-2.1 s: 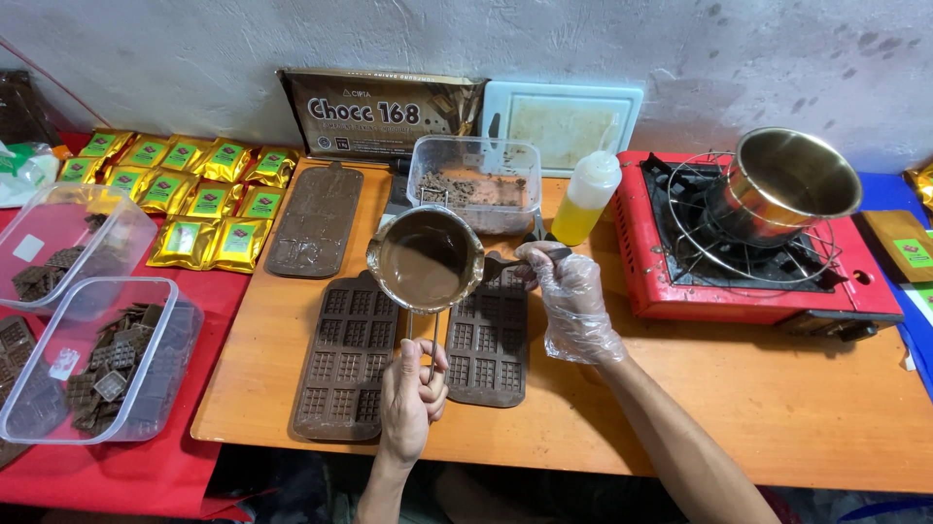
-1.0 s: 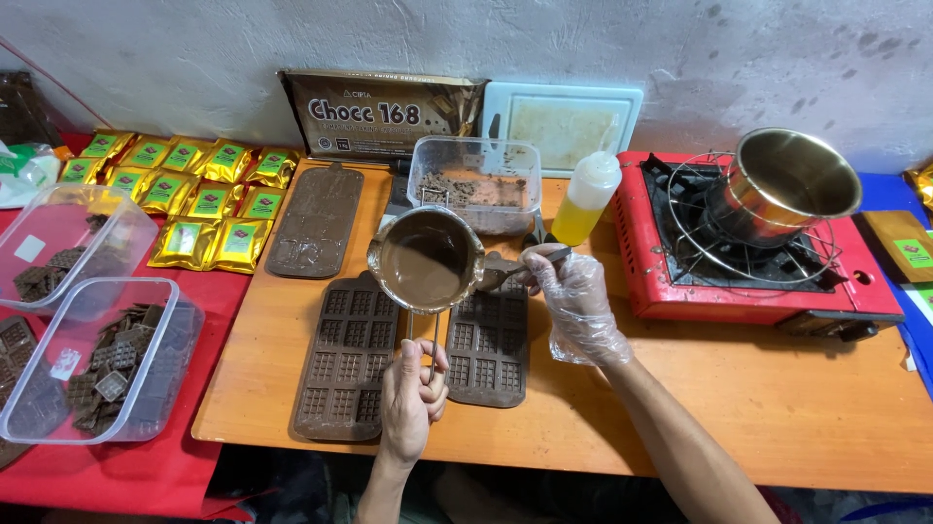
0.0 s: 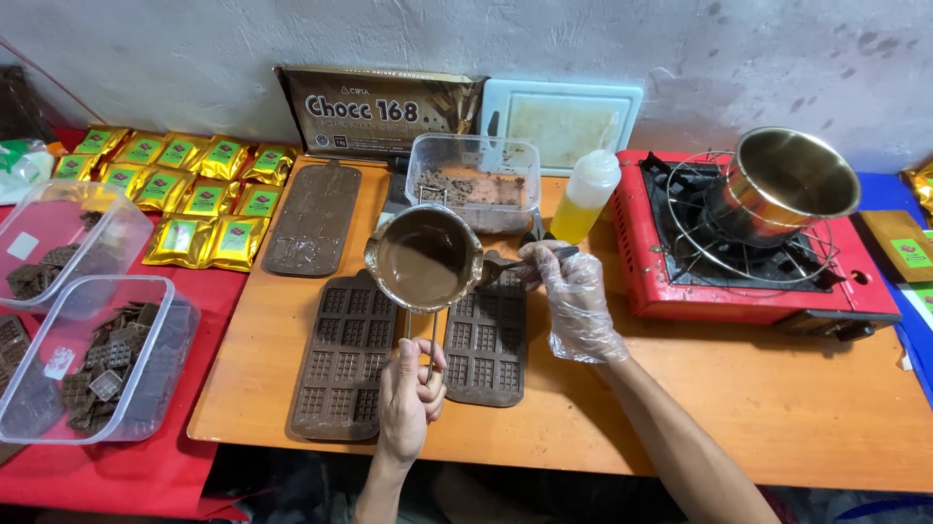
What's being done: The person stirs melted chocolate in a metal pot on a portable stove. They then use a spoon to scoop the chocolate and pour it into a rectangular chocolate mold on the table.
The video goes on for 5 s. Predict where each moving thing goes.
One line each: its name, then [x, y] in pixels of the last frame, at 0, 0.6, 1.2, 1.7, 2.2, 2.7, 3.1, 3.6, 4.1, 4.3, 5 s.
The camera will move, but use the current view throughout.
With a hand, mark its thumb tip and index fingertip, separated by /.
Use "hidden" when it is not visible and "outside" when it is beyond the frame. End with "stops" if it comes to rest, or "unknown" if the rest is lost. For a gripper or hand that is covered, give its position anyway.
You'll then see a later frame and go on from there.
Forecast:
right hand: [537, 248]/[523, 254] [527, 256]/[515, 256] [528, 255]/[516, 254] [528, 253]/[516, 251] [531, 251]/[519, 248] [531, 251]/[521, 247] [529, 253]/[519, 248] [535, 254]/[523, 251] [535, 259]/[522, 256] [533, 261]/[521, 259] [526, 266]/[515, 260]

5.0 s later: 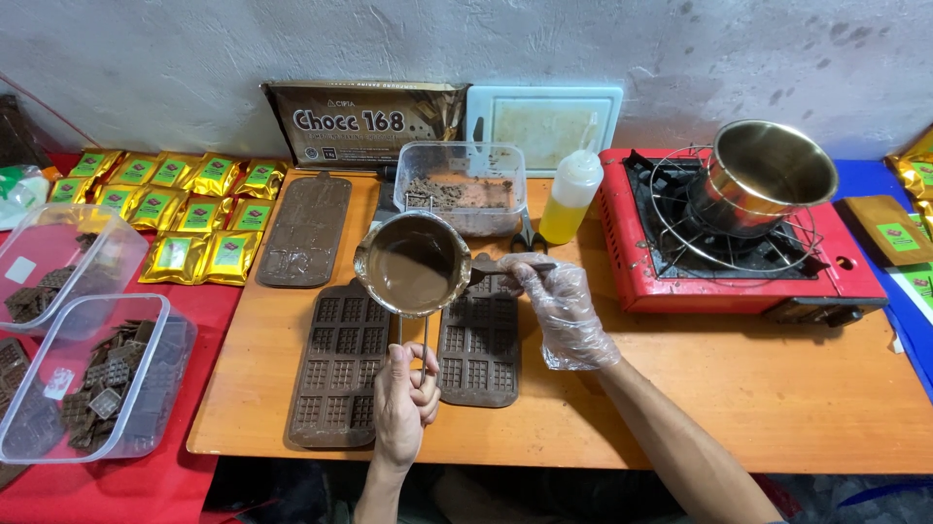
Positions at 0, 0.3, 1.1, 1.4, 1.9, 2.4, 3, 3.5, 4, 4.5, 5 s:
small metal pot of melted chocolate: [414, 266] [414, 266] [415, 266] [416, 267] [416, 266] [416, 266] [419, 268] [436, 270] [446, 271] [439, 270] [411, 268]
metal spoon: [504, 271] [510, 266] [530, 265] [530, 266] [529, 270] [538, 269] [534, 254] [492, 283] [495, 286] [498, 285] [524, 275]
left hand: [394, 351]/[435, 373] [394, 352]/[436, 373] [396, 351]/[436, 374] [397, 351]/[437, 375] [395, 352]/[437, 376] [395, 351]/[437, 375] [400, 352]/[439, 378] [408, 354]/[446, 379] [413, 356]/[451, 382] [405, 355]/[445, 381] [385, 353]/[432, 375]
right hand: [513, 268]/[502, 262] [521, 259]/[508, 257] [561, 238]/[541, 253] [559, 240]/[541, 256] [555, 245]/[536, 260] [560, 243]/[544, 257] [580, 242]/[559, 244] [510, 267]/[496, 274] [518, 259]/[500, 273] [527, 254]/[510, 271] [565, 240]/[557, 254]

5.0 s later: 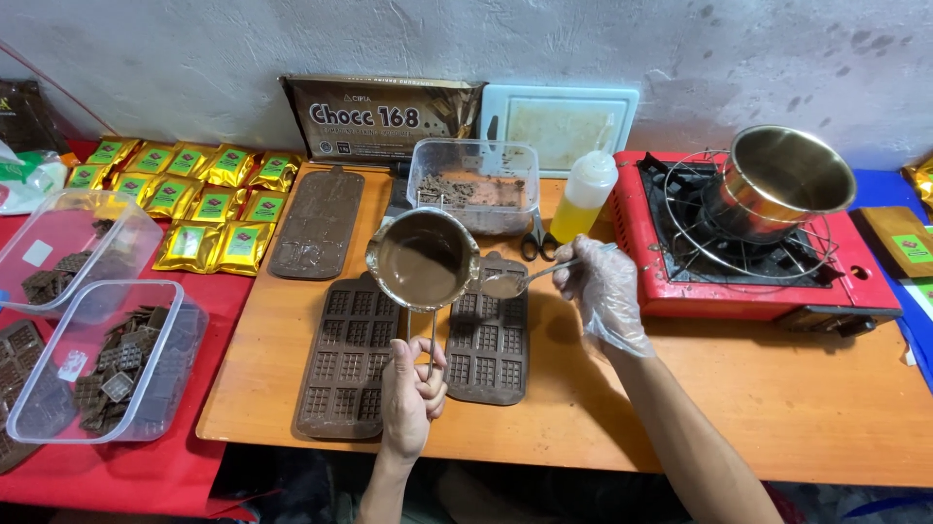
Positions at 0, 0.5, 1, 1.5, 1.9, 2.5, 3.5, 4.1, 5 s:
right hand: [579, 240]/[570, 253] [576, 236]/[563, 251] [566, 239]/[554, 255] [563, 239]/[551, 254] stops

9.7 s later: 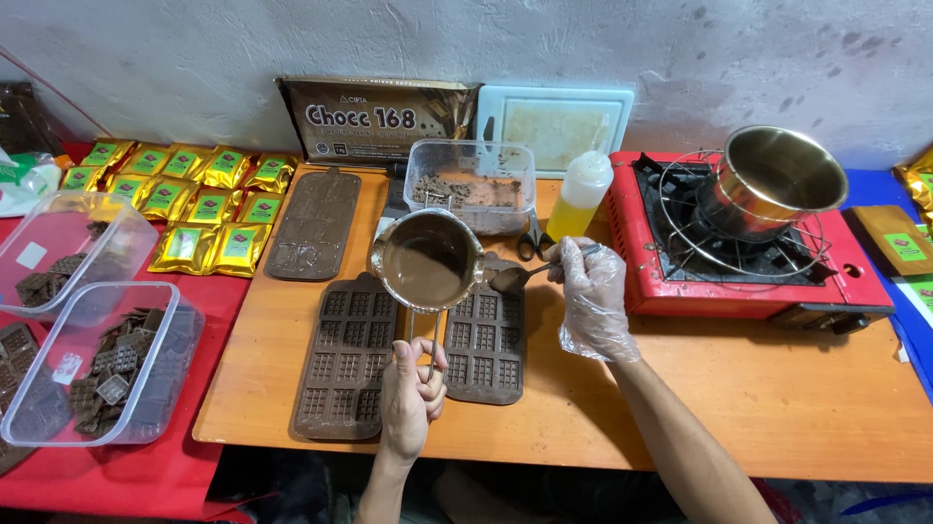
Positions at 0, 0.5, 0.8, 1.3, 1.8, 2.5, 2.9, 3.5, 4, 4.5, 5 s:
metal spoon: [541, 268] [535, 267] [532, 265] [532, 264] [534, 261] [536, 257] [536, 255] [536, 254] [534, 255] [537, 252] [556, 249]
right hand: [565, 242]/[548, 255] [561, 241]/[545, 253] [556, 242]/[539, 254] [556, 242]/[538, 254] [560, 240]/[543, 251] [561, 239]/[547, 246] [562, 239]/[546, 246] [562, 239]/[546, 245] [557, 240]/[543, 245] [563, 233]/[547, 241] [597, 223]/[574, 238]

